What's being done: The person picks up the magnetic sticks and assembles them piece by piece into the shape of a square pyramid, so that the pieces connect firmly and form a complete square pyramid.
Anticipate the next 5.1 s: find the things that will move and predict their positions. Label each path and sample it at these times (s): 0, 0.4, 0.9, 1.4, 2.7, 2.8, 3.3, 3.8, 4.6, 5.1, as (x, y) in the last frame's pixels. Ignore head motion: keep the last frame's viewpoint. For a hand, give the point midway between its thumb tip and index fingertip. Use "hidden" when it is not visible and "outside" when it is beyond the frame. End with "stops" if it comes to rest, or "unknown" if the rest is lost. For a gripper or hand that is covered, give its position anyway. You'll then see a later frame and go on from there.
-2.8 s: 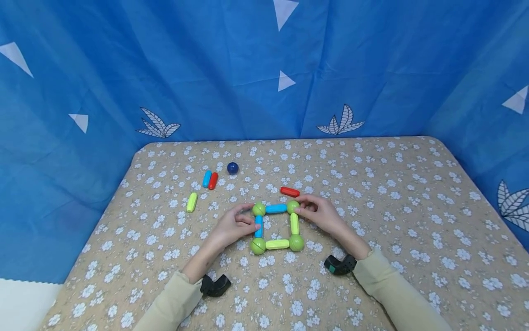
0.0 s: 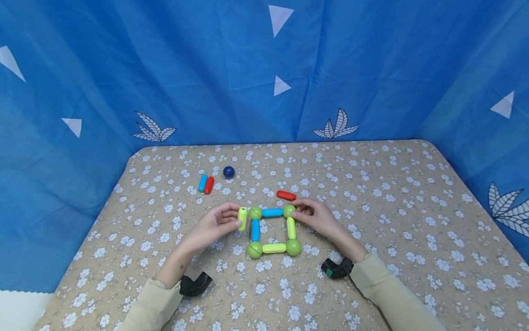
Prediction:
lime green magnetic stick: (242, 219) (254, 234) (254, 241) (252, 241) (259, 248) (263, 249) (282, 241) (291, 239) stops
left hand: (240, 218) (254, 238) (253, 245) (253, 246) (252, 222) (251, 225) (248, 236) (252, 243) (201, 178) (202, 179)
right hand: (290, 211) (290, 211) (290, 210) (290, 209) (291, 243) (292, 236) (291, 213) (289, 209) stops

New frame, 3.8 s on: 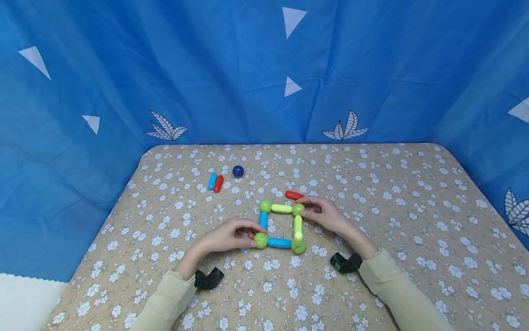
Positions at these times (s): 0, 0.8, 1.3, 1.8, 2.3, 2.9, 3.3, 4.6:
light blue magnetic stick: (212, 181) (212, 181) (213, 180) (213, 184) (204, 196) (249, 223) (258, 235) (260, 234)
left hand: (260, 241) (211, 176) (211, 177) (208, 185) (201, 199) (249, 228) (259, 239) (260, 237)
right hand: (297, 209) (297, 209) (297, 209) (297, 208) (297, 208) (297, 208) (297, 209) (302, 239)

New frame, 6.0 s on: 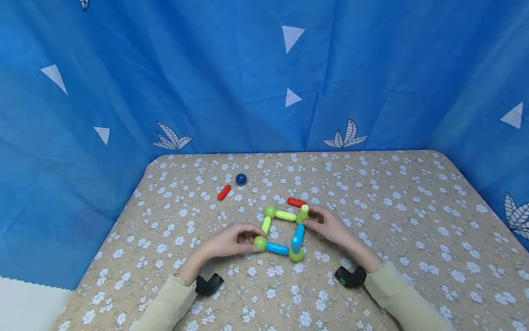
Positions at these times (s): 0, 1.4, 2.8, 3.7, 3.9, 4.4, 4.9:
red magnetic stick: (224, 192) (226, 193) (258, 235) (260, 238) (261, 238) (266, 238) (267, 239)
left hand: (261, 245) (227, 191) (265, 240) (268, 249) (273, 250) stops

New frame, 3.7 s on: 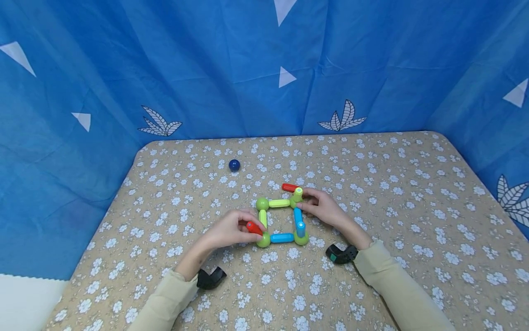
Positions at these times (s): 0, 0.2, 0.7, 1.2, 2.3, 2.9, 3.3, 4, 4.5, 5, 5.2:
lime green magnetic stick: (298, 195) (298, 195) (298, 195) (298, 195) (300, 198) (276, 191) (275, 194) stops
light blue magnetic stick: (301, 229) (301, 229) (301, 229) (301, 229) (301, 232) (307, 207) (309, 199) stops
red magnetic stick: (255, 228) (255, 228) (260, 227) (262, 228) (261, 230) (290, 238) (306, 234) stops
red magnetic stick: (291, 188) (291, 188) (291, 188) (291, 188) (291, 188) (291, 188) (291, 188) (291, 188) (291, 189) (263, 176) (248, 179)
left hand: (263, 239) (268, 240) (269, 237) (270, 238) (268, 206) (263, 231) (273, 239) (260, 184) (287, 188) (261, 177) (246, 180)
right hand: (296, 200) (296, 201) (296, 200) (296, 200) (299, 245) (306, 214) (309, 205) stops

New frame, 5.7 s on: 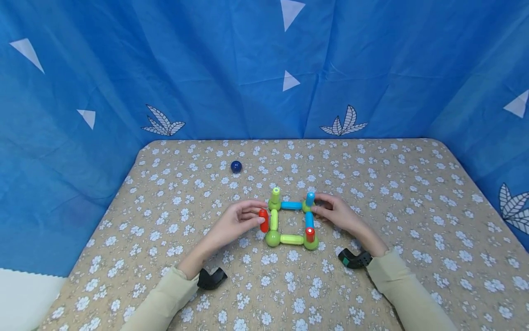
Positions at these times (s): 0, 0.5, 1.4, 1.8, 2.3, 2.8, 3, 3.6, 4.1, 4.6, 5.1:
lime green magnetic stick: (276, 195) (276, 195) (276, 195) (276, 195) (276, 195) (276, 195) (273, 198) (279, 207) stops
light blue magnetic stick: (310, 199) (310, 199) (310, 199) (310, 199) (310, 199) (310, 199) (307, 199) (301, 206) stops
red magnetic stick: (310, 234) (310, 234) (308, 232) (305, 224) stops
red magnetic stick: (264, 221) (273, 227) (276, 230) (279, 225) stops
left hand: (264, 215) (276, 230) (278, 235) (281, 232) (282, 228) (270, 207) (273, 198) (282, 209) (280, 209) (234, 164) (240, 168)
right hand: (311, 204) (310, 204) (305, 238) (302, 230) (300, 231) (316, 205) (307, 200) (299, 209) (299, 208) (306, 205) (306, 206)

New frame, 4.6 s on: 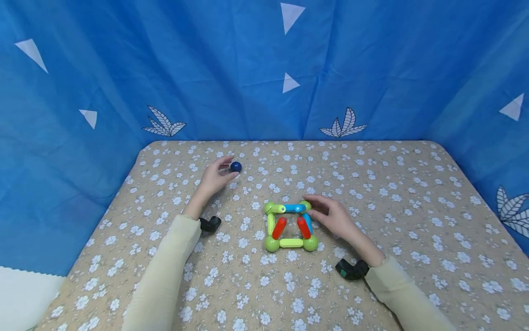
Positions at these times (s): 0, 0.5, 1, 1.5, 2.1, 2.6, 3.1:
dark blue magnetic ball: (236, 167) (239, 170) (273, 193) (289, 209) stops
left hand: (234, 165) (240, 169) (274, 194) (291, 212) (294, 214) (291, 213) (288, 219)

